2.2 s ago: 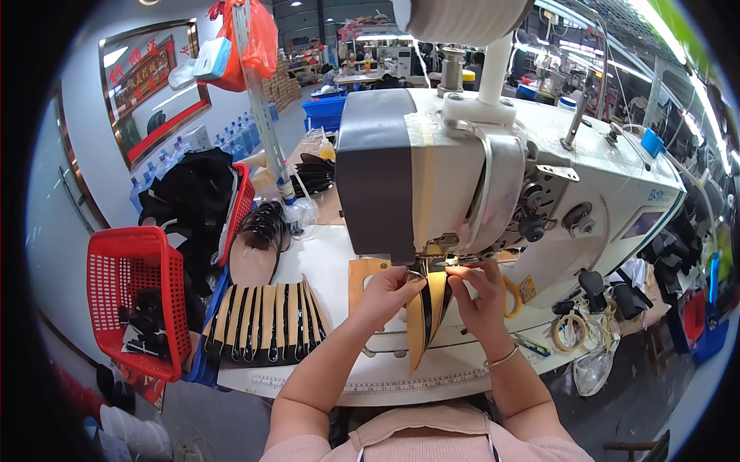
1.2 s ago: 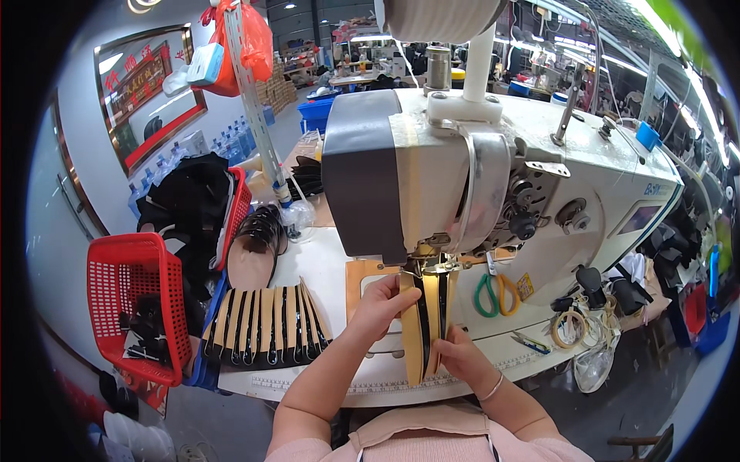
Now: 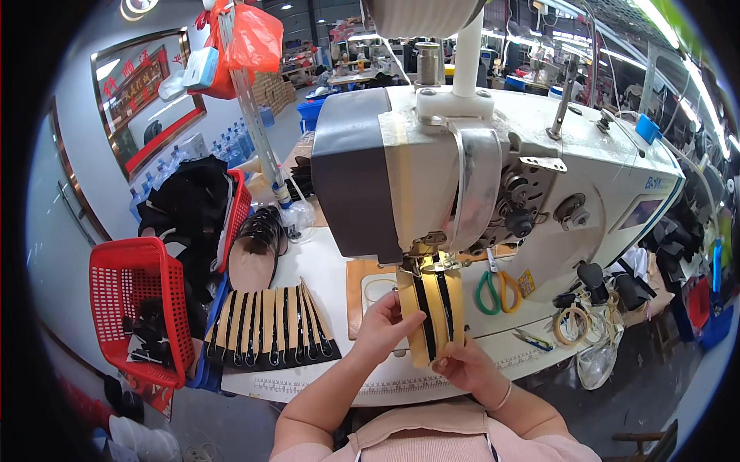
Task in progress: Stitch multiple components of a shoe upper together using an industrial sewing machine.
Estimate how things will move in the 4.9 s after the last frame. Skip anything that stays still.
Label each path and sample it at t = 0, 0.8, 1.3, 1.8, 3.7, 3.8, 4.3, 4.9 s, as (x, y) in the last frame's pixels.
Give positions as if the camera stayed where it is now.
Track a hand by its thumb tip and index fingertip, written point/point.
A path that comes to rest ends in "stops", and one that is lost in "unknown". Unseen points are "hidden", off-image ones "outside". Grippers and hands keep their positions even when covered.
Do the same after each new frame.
tan shoe upper with two black stripes: (431, 310) (435, 303) (434, 293) (432, 282) (435, 336) (430, 334) (430, 329) (430, 324)
left hand: (421, 314)/(418, 298) (417, 301)/(418, 288) (416, 302)/(418, 295) (411, 284)/(414, 285) (413, 277)/(413, 274) (413, 279)/(412, 276) (419, 290)/(413, 276) (425, 342)/(424, 324)
right hand: (442, 349)/(437, 340) (425, 337)/(422, 327) (422, 314)/(416, 308) (421, 296)/(414, 299) (460, 293)/(454, 301) (457, 293)/(454, 301) (452, 307)/(447, 306) (453, 361)/(445, 352)

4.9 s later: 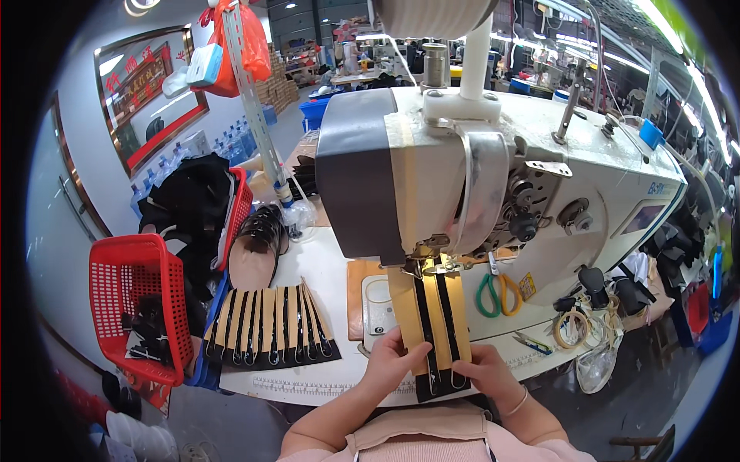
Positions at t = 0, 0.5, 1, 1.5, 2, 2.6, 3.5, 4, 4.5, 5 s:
tan shoe upper with two black stripes: (431, 326) (432, 318) (430, 306) (429, 294) (432, 301) (429, 287) (427, 282) (424, 278) (413, 283) (399, 278)
left hand: (426, 344)/(424, 325) (425, 327)/(425, 311) (419, 302)/(418, 290) (419, 326)/(420, 316) (425, 334)/(427, 324) (418, 295)/(419, 295) (409, 281)/(414, 280) (402, 270)/(407, 271) (401, 271)/(405, 265) (402, 266)/(399, 279)
right hand: (453, 363)/(445, 354) (454, 350)/(445, 342) (449, 326)/(440, 317) (449, 323)/(441, 319) (453, 332)/(446, 335) (447, 296)/(444, 305) (431, 308)/(425, 295) (426, 297)/(421, 286) stops

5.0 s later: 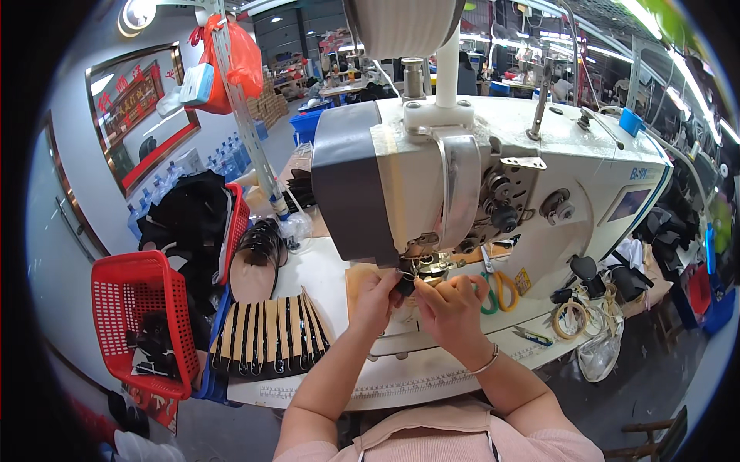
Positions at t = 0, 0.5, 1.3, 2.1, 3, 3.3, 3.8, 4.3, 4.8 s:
tan shoe upper with two black stripes: (395, 282) (370, 277) (364, 296) (397, 319) (414, 327) (410, 327) (411, 318) (415, 307) (412, 300)
left hand: (397, 270)/(396, 282) (396, 273)/(401, 291) (404, 284)/(411, 296) (405, 285)/(403, 284) (414, 294)/(407, 289) (412, 295)/(404, 286) (415, 307)/(402, 290) (421, 345)/(414, 335) (415, 320)/(409, 310)
right hand: (424, 293)/(421, 285) (430, 293)/(425, 282) (433, 295)/(426, 280) (412, 310)/(408, 313) (427, 300)/(420, 301) (424, 302)/(418, 302) (425, 312)/(422, 310) (432, 347)/(428, 348) (427, 330)/(423, 334)

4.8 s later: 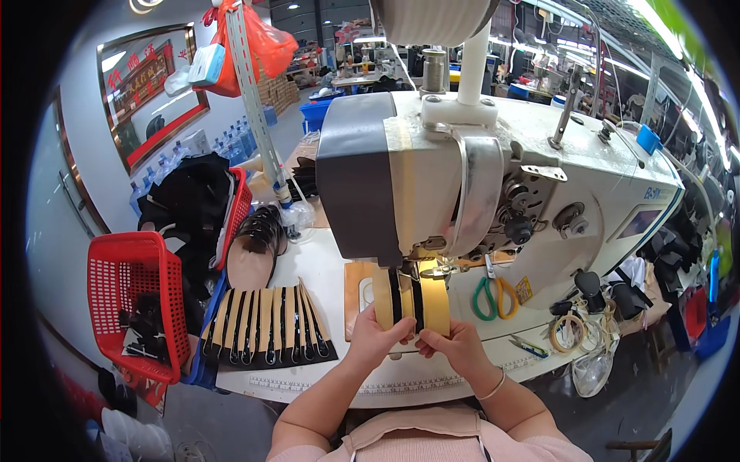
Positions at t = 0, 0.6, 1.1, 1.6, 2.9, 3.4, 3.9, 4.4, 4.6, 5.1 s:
tan shoe upper with two black stripes: (412, 300) (414, 285) (402, 277) (375, 230) (364, 237) (361, 257) stops
stack of tan and black shoe uppers: hidden hidden hidden hidden (471, 297) (478, 307) (488, 315) (483, 312) (489, 319) (489, 319)
tan shoe upper with one black stripe: hidden hidden hidden hidden hidden hidden (502, 310) (516, 291) (472, 336) (420, 337)
left hand: (413, 320)/(407, 310) (410, 286)/(404, 282) (398, 263)/(394, 250) (388, 228)/(390, 219) (370, 248)/(366, 242) (424, 340)/(431, 327) (485, 357)/(495, 341) (488, 361)/(494, 341) (437, 306)/(456, 306) (428, 329)/(422, 308)
right hand: (425, 332)/(420, 335) (424, 301)/(419, 304) (434, 316)/(430, 318) (457, 339)/(455, 342) (507, 279)/(493, 270) (491, 312)/(502, 285) (502, 317)/(504, 299) (522, 306)/(517, 291) (479, 366)/(476, 351) (433, 357)/(423, 351)

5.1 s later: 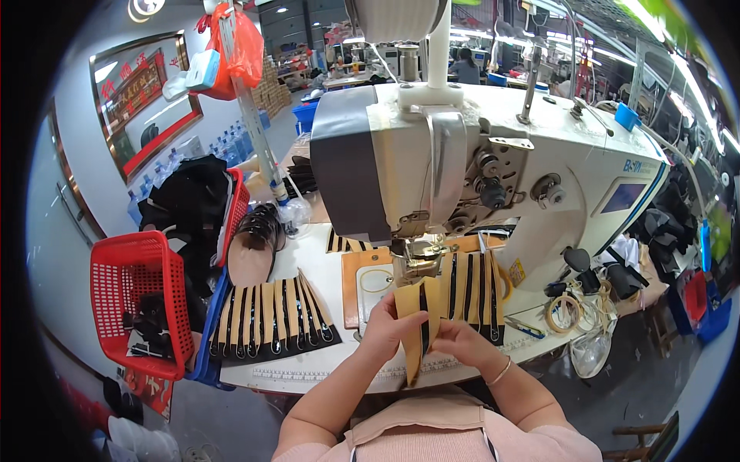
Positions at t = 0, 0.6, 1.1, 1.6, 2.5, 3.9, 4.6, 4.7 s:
tan shoe upper with one black stripe: (417, 321) (409, 317) (399, 306) (402, 308) (414, 307) (417, 313) (414, 299) (415, 299)
left hand: (424, 312)/(418, 292) (411, 271)/(410, 282) (412, 271)/(411, 277) (412, 270)/(412, 274) (416, 281)/(416, 282) unknown
right hand: (431, 340)/(421, 334) (422, 292)/(413, 299) (462, 242)/(456, 251) (461, 246)/(458, 253) (425, 310)/(422, 312) (432, 370)/(429, 373) (420, 335)/(416, 334) (419, 335)/(415, 334)

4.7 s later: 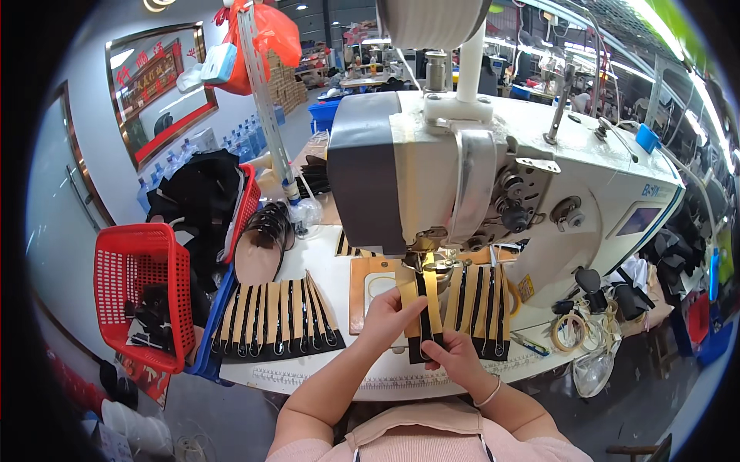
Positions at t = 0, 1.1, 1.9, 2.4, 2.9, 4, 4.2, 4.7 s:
tan shoe upper with one black stripe: (422, 308) (421, 288) (422, 283) (420, 274) (417, 273) (409, 273) (409, 272) (385, 271)
left hand: (421, 301)/(424, 296) (420, 301)/(422, 305) (417, 295)/(419, 300) (411, 273)/(414, 278) (406, 268)/(412, 270) (408, 270)/(408, 278) (408, 270)/(409, 274) (403, 267)/(409, 270)
right hand: (424, 345)/(420, 344) (432, 324)/(428, 323) (442, 309)/(435, 301) (437, 298)/(431, 289) (434, 294)/(431, 279) (435, 301)/(434, 280) stops

